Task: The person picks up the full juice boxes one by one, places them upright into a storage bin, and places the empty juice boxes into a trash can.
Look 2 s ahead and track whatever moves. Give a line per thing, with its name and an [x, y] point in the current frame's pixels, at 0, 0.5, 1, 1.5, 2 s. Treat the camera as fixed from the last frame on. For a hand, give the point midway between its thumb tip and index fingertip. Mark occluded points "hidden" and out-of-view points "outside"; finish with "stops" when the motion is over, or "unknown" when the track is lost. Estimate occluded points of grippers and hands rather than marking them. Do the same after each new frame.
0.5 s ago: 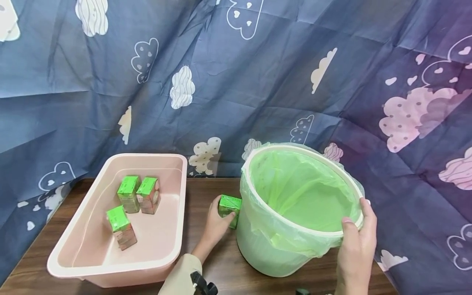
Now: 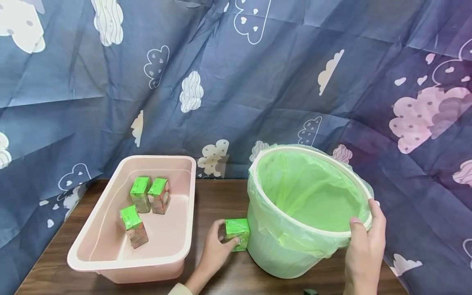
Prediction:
green juice box: [237, 234] [243, 243] [266, 181] [298, 162] [273, 198]
left hand: [242, 229] [247, 237] [267, 177] [298, 150] unknown

